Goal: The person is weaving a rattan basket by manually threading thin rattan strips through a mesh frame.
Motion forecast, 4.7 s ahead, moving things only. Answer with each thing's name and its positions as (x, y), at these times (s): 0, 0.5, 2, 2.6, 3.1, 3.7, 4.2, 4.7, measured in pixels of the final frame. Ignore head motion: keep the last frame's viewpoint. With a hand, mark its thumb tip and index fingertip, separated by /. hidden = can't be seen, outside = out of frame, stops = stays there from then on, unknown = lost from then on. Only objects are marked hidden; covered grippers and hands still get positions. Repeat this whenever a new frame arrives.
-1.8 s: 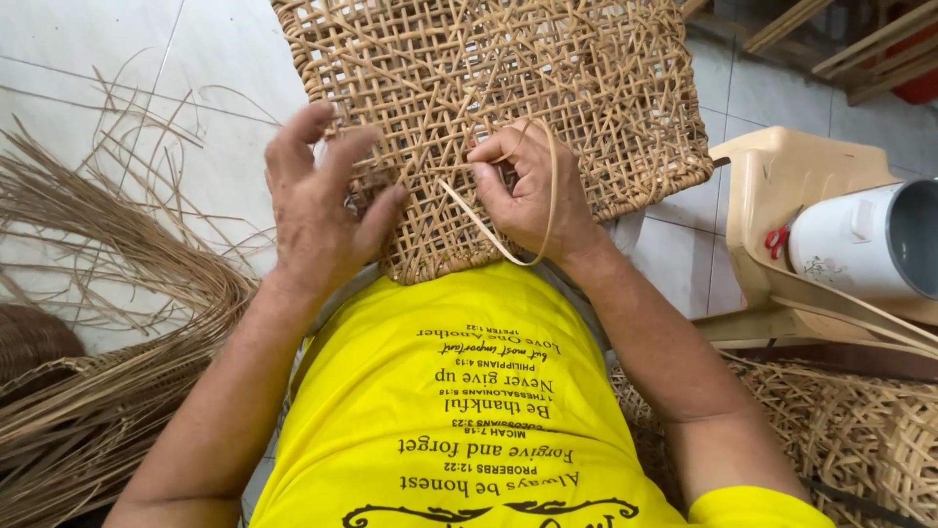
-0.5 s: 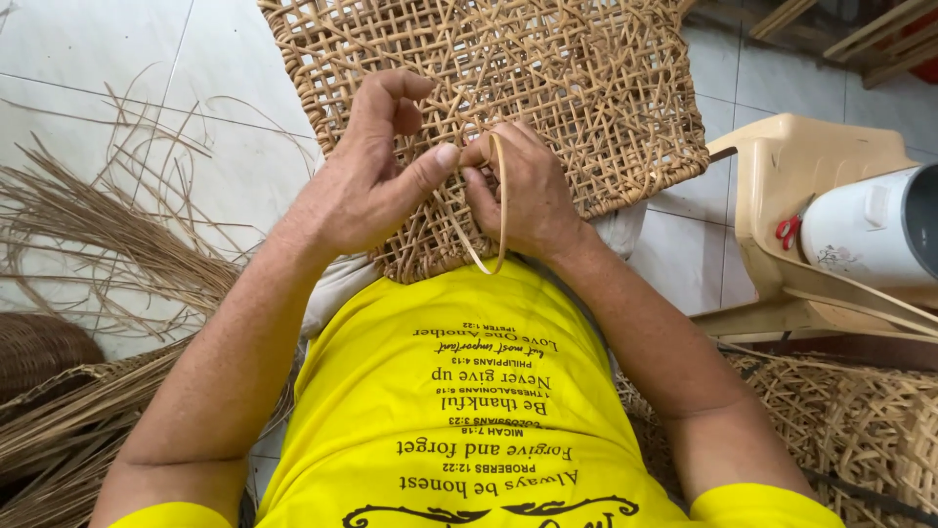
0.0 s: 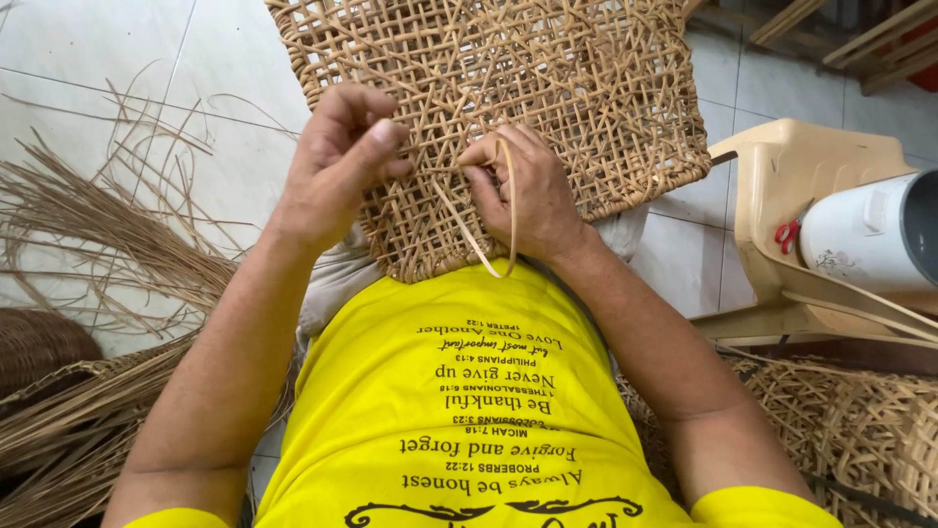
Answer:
thin rattan strip: (513, 217) (513, 219) (517, 211) (513, 213) (509, 214) (490, 173) (455, 182) (482, 181)
woven rattan mesh frame: (488, 103) (486, 101) (486, 101) (485, 100) (484, 92) stops
left hand: (393, 129)/(392, 112) (354, 180)/(351, 158) (364, 133)/(383, 115) (400, 178)/(399, 178) (393, 170)/(384, 179) (384, 171)/(372, 165) (293, 115)/(294, 122) (355, 129)/(370, 131)
right hand: (472, 166)/(468, 171) (465, 166)/(456, 167) (468, 160)/(462, 160) (465, 162)/(461, 159) (461, 159)/(454, 160) (450, 163)/(449, 161) (445, 174)/(451, 175) (428, 175)/(440, 173)

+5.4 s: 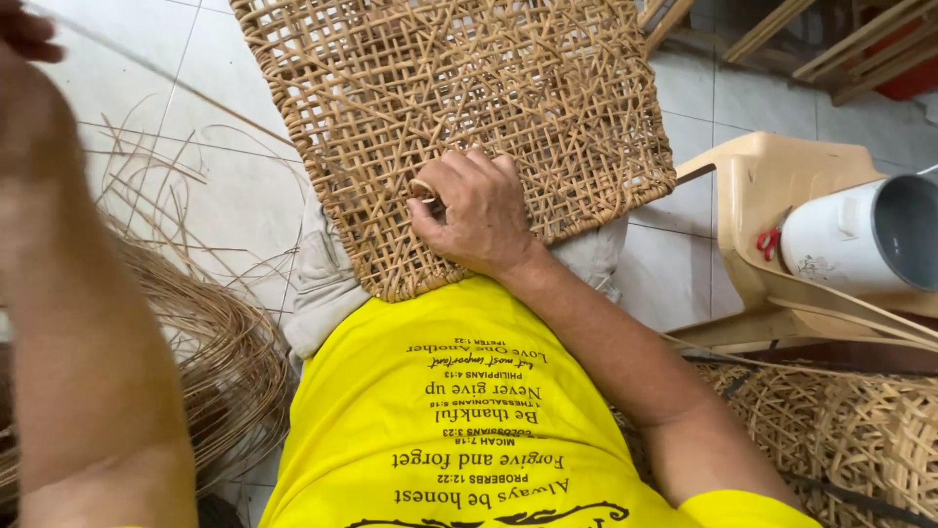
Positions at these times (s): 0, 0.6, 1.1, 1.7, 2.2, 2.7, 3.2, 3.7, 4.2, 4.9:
thin rattan strip: (367, 134) (263, 63) (255, 104) (207, 212) (177, 129) (179, 85) (164, 94) (211, 93) (146, 87) (193, 86)
right hand: (413, 197)/(425, 185) (413, 198)/(417, 192) (418, 194)/(417, 193) (444, 178)/(425, 173) (448, 181)/(423, 182) (443, 185)/(424, 186) (450, 179)/(426, 176) (448, 175)/(427, 173) stops

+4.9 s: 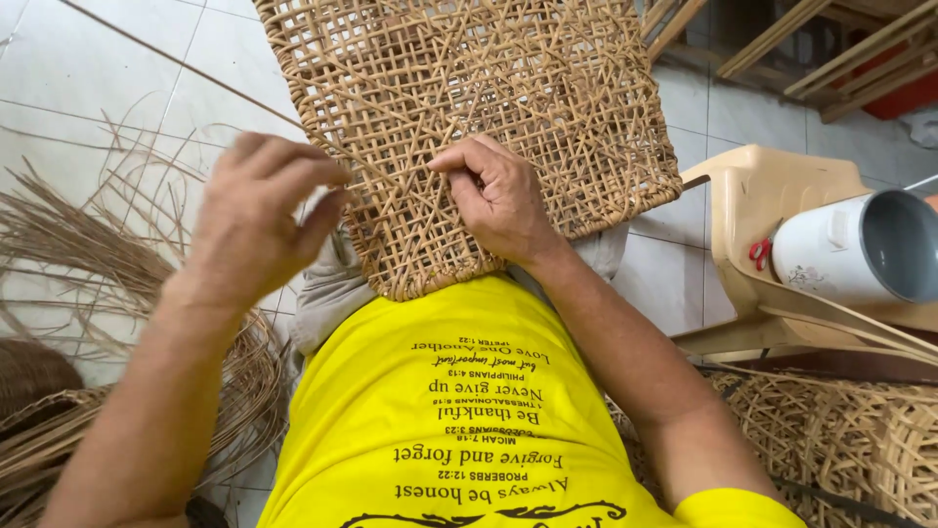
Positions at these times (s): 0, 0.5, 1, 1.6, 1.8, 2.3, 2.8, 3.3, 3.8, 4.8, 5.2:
thin rattan strip: (213, 81) (189, 80) (191, 111) (273, 95) (316, 113) (420, 102) (402, 120) (463, 173) (458, 145) (479, 141) (489, 144)
woven rattan mesh frame: (467, 114) (469, 124) (464, 121) (446, 118) (450, 119) (450, 119) (450, 119) (450, 119) (456, 117) (466, 117) (466, 120)
left hand: (346, 190)/(342, 169) (336, 158)/(326, 127) (136, 104)/(112, 98) (224, 63)/(225, 74) (202, 91)/(202, 102) (378, 112)/(370, 129) (374, 117)/(363, 132) (377, 136)/(373, 112) (377, 211)/(376, 171) (391, 185)/(385, 158) (382, 178)/(398, 159)
right hand: (454, 173)/(433, 172) (458, 171)/(438, 170) (439, 168)/(420, 163) (410, 181)/(401, 180) (442, 181)/(428, 176) (388, 140)/(380, 108) (401, 128)/(394, 117) (405, 147)/(404, 147) (435, 163)/(436, 169) (461, 141)/(460, 148) (465, 140)/(463, 148)

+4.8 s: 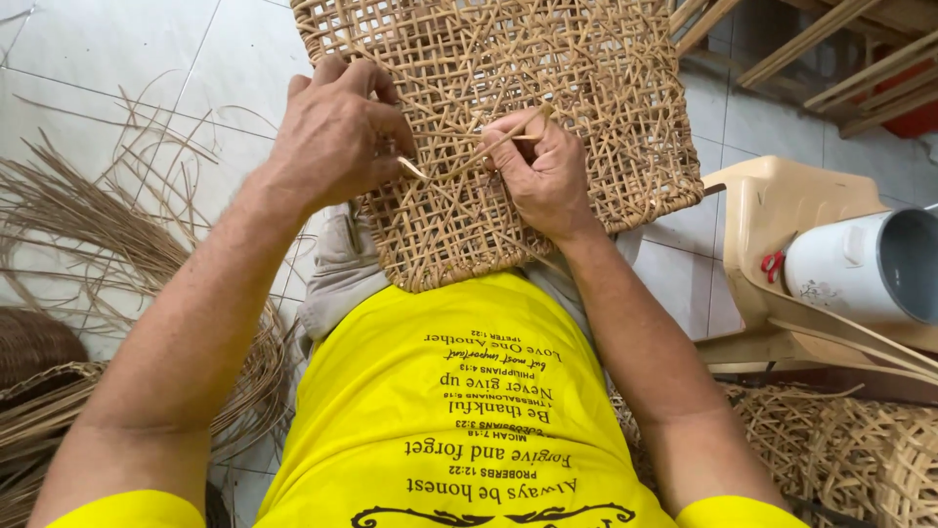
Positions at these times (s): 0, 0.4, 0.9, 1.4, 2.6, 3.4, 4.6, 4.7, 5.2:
thin rattan strip: (506, 136) (515, 140) (502, 147) (506, 137) (466, 181) (496, 253) (473, 260) (492, 239) (541, 229)
woven rattan mesh frame: (495, 111) (495, 114) (494, 110) (487, 110) (483, 86) (478, 91) (479, 99) stops
left hand: (413, 176)/(408, 148) (405, 168)/(421, 150) (398, 162)/(423, 145) (410, 124)/(429, 118) (414, 142)/(426, 130) (441, 269)/(478, 237) (443, 280)/(475, 252) stops
right hand: (489, 135)/(487, 142) (493, 134)/(490, 142) (490, 133)/(487, 137) (486, 126)/(483, 135) (471, 133)/(464, 113) (446, 177)/(434, 170) (427, 177)/(418, 172) (420, 183)/(411, 179) (433, 165)/(422, 165)

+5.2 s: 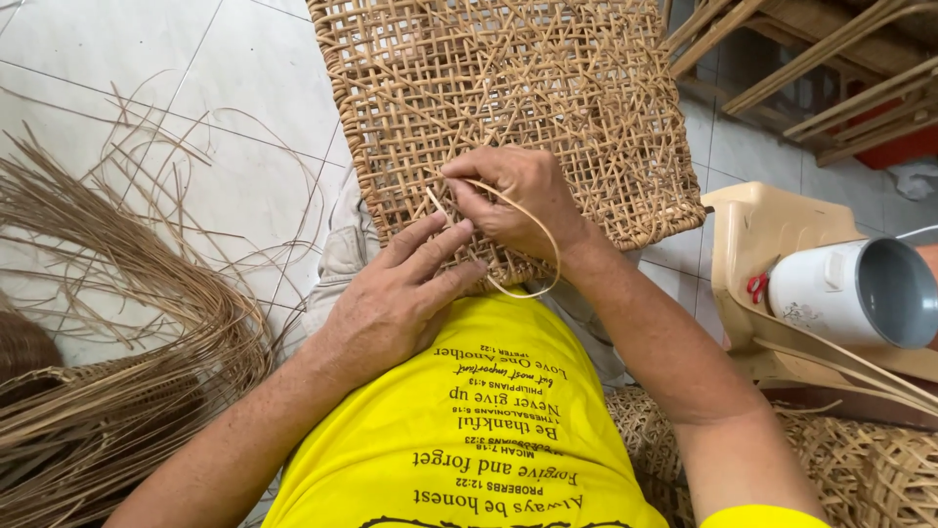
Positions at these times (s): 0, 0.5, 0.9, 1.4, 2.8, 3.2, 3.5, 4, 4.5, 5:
thin rattan strip: (554, 246) (536, 245) (551, 241) (559, 239) (446, 188) (455, 190) (479, 199) (457, 185) (243, 64) (246, 64)
left hand: (457, 290)/(486, 269) (452, 286)/(477, 267) (453, 285)/(476, 268) (453, 288)/(476, 268) (237, 85)/(214, 65) (435, 199)/(436, 191) (451, 201)/(454, 197) (379, 129)/(373, 134) outside/(166, 21) (301, 71)/(336, 75)
right hand: (451, 180)/(440, 179) (462, 177)/(444, 180) (469, 182)/(449, 184) (476, 183)/(453, 185) (439, 178)/(433, 176) (439, 179)/(427, 177) (437, 185)/(429, 183) (432, 189)/(427, 182) (439, 179)/(425, 167) (441, 181)/(425, 166)

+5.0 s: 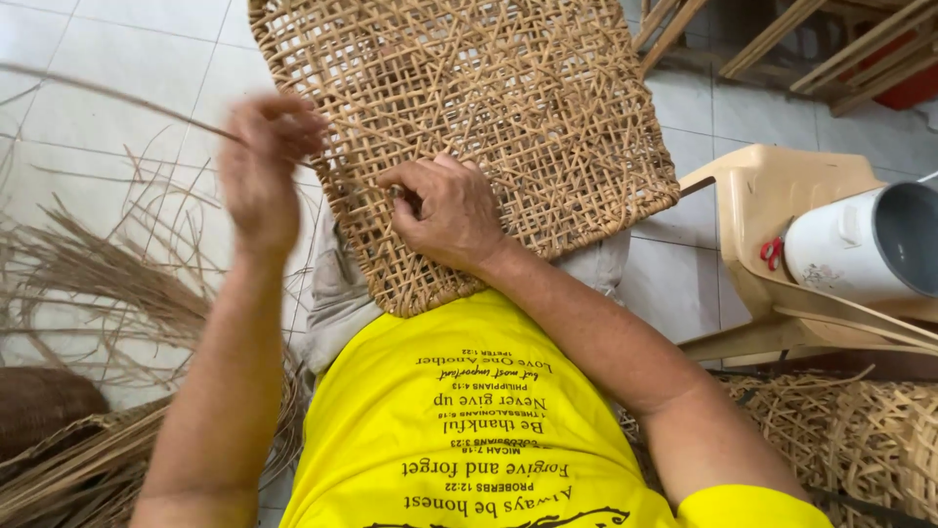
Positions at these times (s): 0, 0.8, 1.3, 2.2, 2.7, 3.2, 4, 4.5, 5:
thin rattan strip: (183, 119) (244, 98) (160, 74) (206, 279) (194, 128) (235, 159) (265, 108) (310, 192) (179, 151)
left hand: (234, 117)/(275, 113) (277, 98)/(312, 153) (168, 53)/(217, 117) (331, 154)/(326, 159) (282, 141)/(280, 151) (356, 179)/(338, 166) (383, 197)/(341, 154) (388, 196)/(339, 144) (321, 168)/(314, 173)
right hand: (400, 197)/(382, 184) (403, 203)/(396, 208) (399, 202)/(397, 208) (443, 161)/(432, 150) (450, 148)/(445, 138) (446, 150)/(443, 140) (446, 153)/(439, 145) (444, 151)/(439, 143) (458, 142)/(454, 128)

